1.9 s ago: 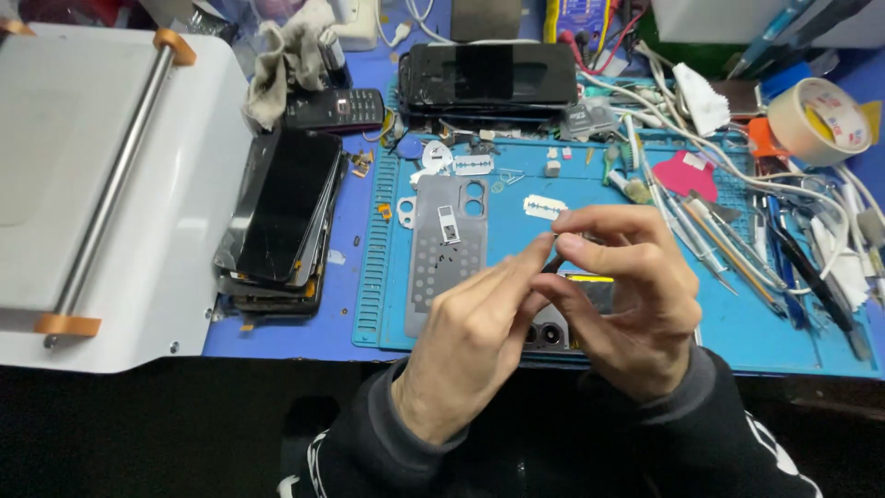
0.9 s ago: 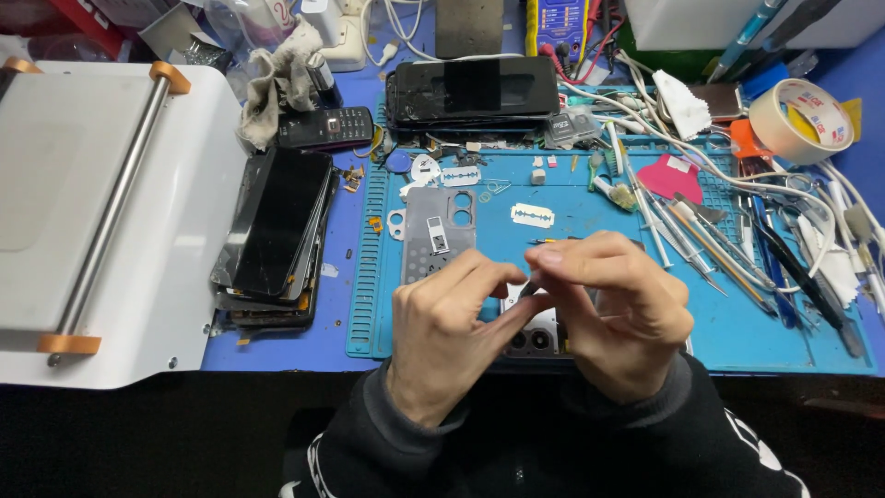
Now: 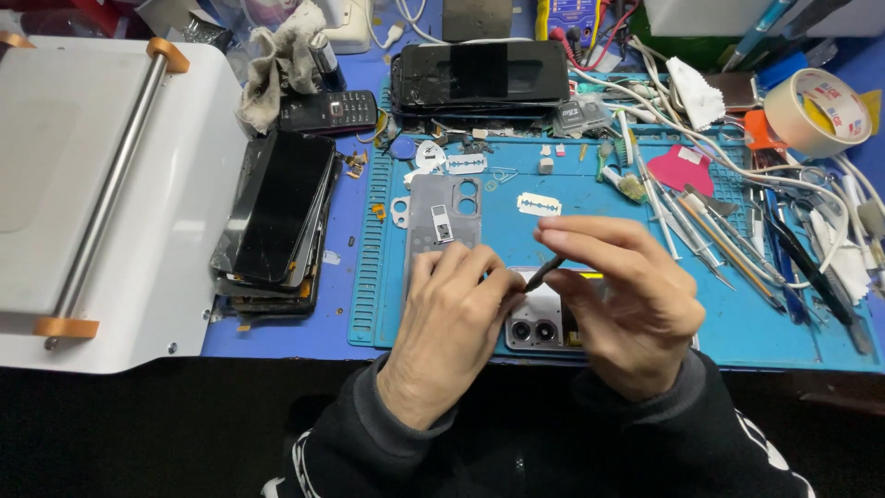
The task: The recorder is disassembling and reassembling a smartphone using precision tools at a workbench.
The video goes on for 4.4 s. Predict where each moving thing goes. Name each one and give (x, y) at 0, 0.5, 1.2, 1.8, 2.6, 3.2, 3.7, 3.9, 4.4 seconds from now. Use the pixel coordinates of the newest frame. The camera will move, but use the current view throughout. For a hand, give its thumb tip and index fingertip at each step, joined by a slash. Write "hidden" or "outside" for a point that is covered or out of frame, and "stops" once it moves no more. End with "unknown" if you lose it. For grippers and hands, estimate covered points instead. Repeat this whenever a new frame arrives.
slim black precision screwdriver: (549, 268) (545, 267) (546, 266) (609, 256) (741, 262) (752, 275) (732, 282) (692, 287) (555, 253)
left hand: (515, 299)/(518, 285) (511, 296)/(513, 290) (508, 295)/(515, 289) (500, 297)/(514, 286) (506, 291)/(501, 292) (406, 249)/(397, 248) (403, 254)/(395, 249) (431, 271)/(420, 253) (457, 302)/(472, 281)
right hand: (552, 269)/(552, 233) (560, 259)/(554, 222) (567, 273)/(552, 227) (612, 256)/(665, 214) (743, 271)/(785, 244) (770, 274)/(749, 257) (738, 286)/(736, 272) (746, 286)/(711, 284) (575, 257)/(594, 229)

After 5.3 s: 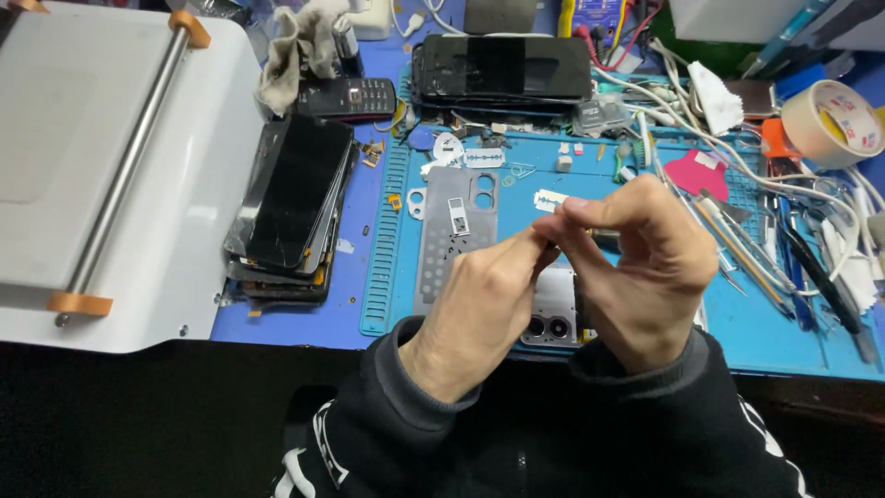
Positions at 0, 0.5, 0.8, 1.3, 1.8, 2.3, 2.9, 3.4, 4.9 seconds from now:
slim black precision screwdriver: (550, 249) (556, 250) (553, 244) (556, 251) (556, 239) (559, 246) (557, 239) (573, 238) (712, 307)
left hand: (540, 257)/(559, 223) (550, 271)/(541, 228) (523, 265)/(528, 252) (511, 274)/(522, 256) (511, 269)/(519, 254) (514, 269)/(522, 255) (515, 268)/(520, 256) (515, 268)/(517, 259) (459, 259)/(442, 243)
right hand: (551, 228)/(580, 218) (555, 238)/(581, 213) (560, 237)/(580, 211) (562, 234)/(572, 204) (561, 227)/(560, 185) (567, 237)/(575, 198) (567, 229)/(562, 181) (588, 224)/(607, 181) (768, 308)/(740, 284)

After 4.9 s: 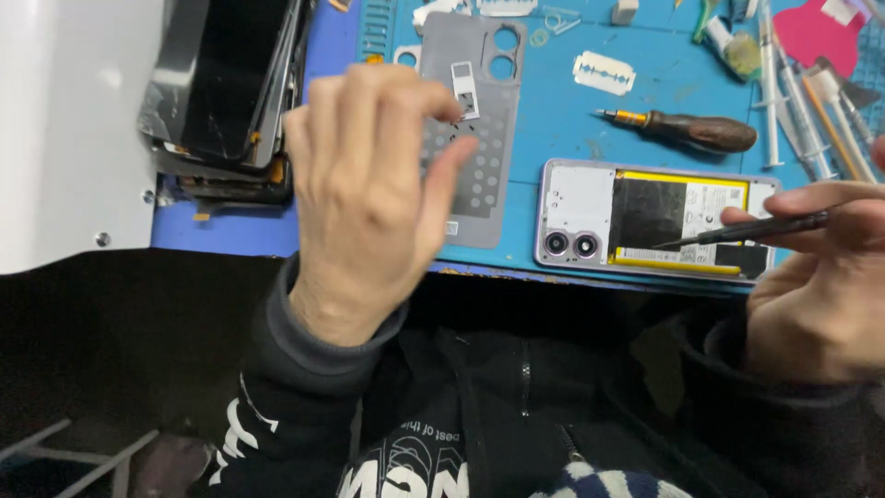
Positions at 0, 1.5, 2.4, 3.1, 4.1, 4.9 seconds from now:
slim black precision screwdriver: (774, 227) (587, 211) (592, 224) (597, 206) (602, 201) (730, 213)
left hand: (467, 147)/(446, 121) (586, 239)/(575, 187) (540, 239)/(555, 215) (529, 234)/(548, 221) (521, 236)/(549, 217) (542, 219)/(536, 213)
right hand: (856, 230)/(818, 200) (591, 218)/(619, 187) (604, 208)/(650, 179) (618, 195)/(626, 147) (617, 195)/(631, 139) (771, 194)/(881, 154)

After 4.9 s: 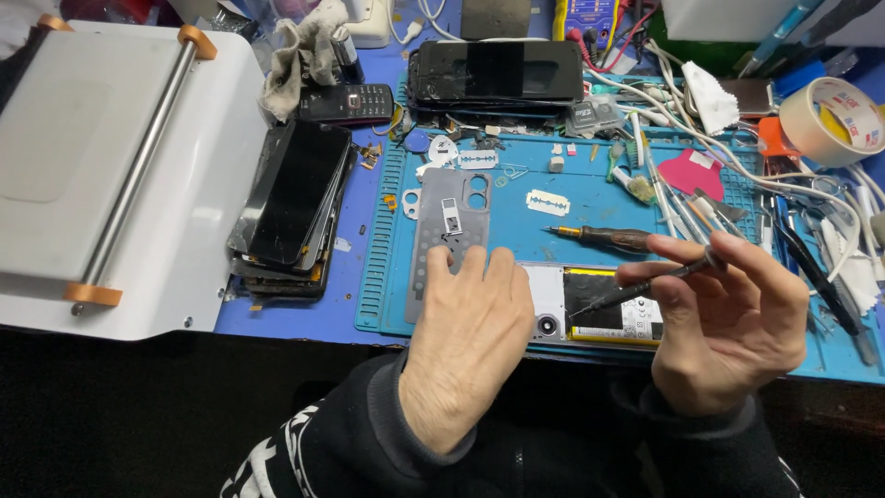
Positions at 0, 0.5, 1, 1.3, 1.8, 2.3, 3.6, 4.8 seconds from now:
slim black precision screwdriver: (643, 288) (649, 288) (659, 290) (666, 288) (615, 327) (593, 338) (531, 324) (534, 328)
left hand: (508, 301)/(503, 296) (496, 301)/(498, 296) (432, 246)/(432, 240) (422, 243)/(421, 237) (469, 341)/(479, 329) (472, 356)/(489, 341) (538, 341)/(526, 311) (509, 343)/(511, 331)
right hand: (667, 272)/(727, 241) (670, 271)/(732, 244) (680, 282)/(709, 259) (690, 287)/(706, 262) (623, 319)/(647, 300) (593, 344)/(634, 318) (527, 337)/(551, 315) (543, 328)/(551, 302)

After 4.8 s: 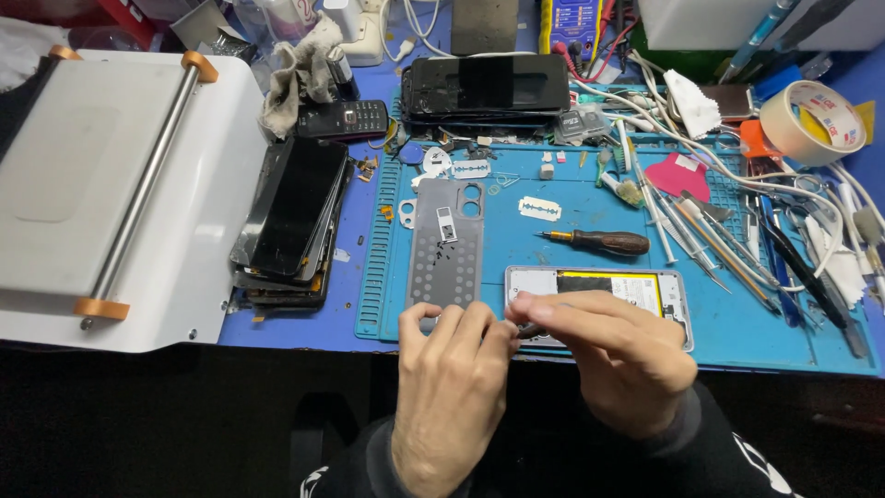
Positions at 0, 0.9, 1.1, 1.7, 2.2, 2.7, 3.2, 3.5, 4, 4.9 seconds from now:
slim black precision screwdriver: (532, 329) (544, 324) (615, 300) (647, 294) (658, 305) (673, 307) (623, 340) (617, 352) hidden hidden
left hand: (508, 345)/(511, 334) (514, 340)/(508, 332) (507, 348)/(507, 340) (499, 345)/(501, 341) (424, 257)/(416, 254) (423, 261)/(415, 257) (456, 331)/(456, 319) (487, 348)/(488, 334) (534, 367)/(548, 338) (539, 372)/(554, 342)
right hand: (542, 329)/(548, 302) (564, 320)/(580, 282) (627, 293)/(678, 254) (669, 272)/(735, 241) (682, 289)/(722, 260) (702, 297)/(705, 276) (638, 339)/(670, 310) (627, 357)/(662, 333) (548, 349)/(558, 334) (544, 348)/(549, 329)

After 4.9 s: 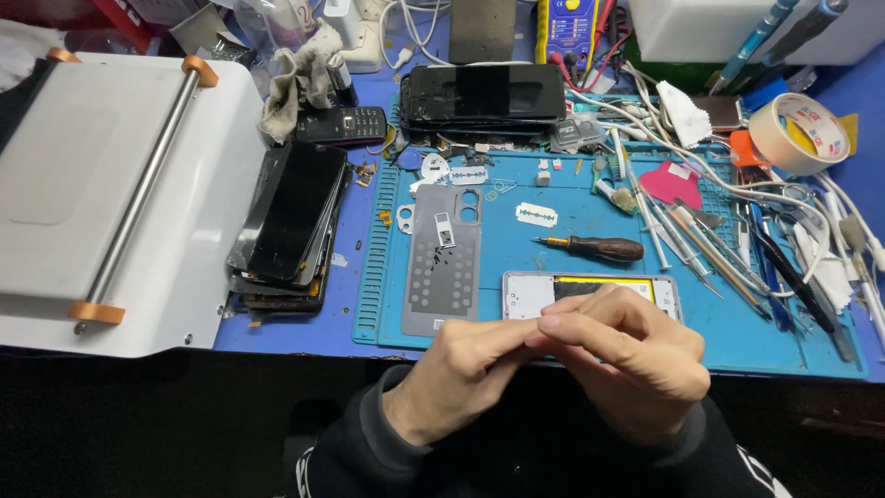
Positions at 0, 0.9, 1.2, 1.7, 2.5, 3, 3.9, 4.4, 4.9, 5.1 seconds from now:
slim black precision screwdriver: hidden (554, 336) (550, 338) (549, 336) (552, 338) (555, 331) (692, 300) (687, 302) (682, 304) (671, 304)
left hand: (537, 356)/(552, 326) (549, 356)/(541, 312) (521, 346)/(529, 328) (512, 344)/(524, 326) (513, 340)/(518, 331) (511, 340)/(516, 327) (521, 341)/(514, 334) stops
right hand: (542, 332)/(549, 309) (554, 333)/(561, 311) (557, 338)/(573, 312) (568, 331)/(564, 308) (563, 341)/(571, 316) (580, 317)/(585, 295) (737, 282)/(780, 261) (727, 281)/(773, 261) (721, 282)/(767, 262) (706, 281)/(748, 257)

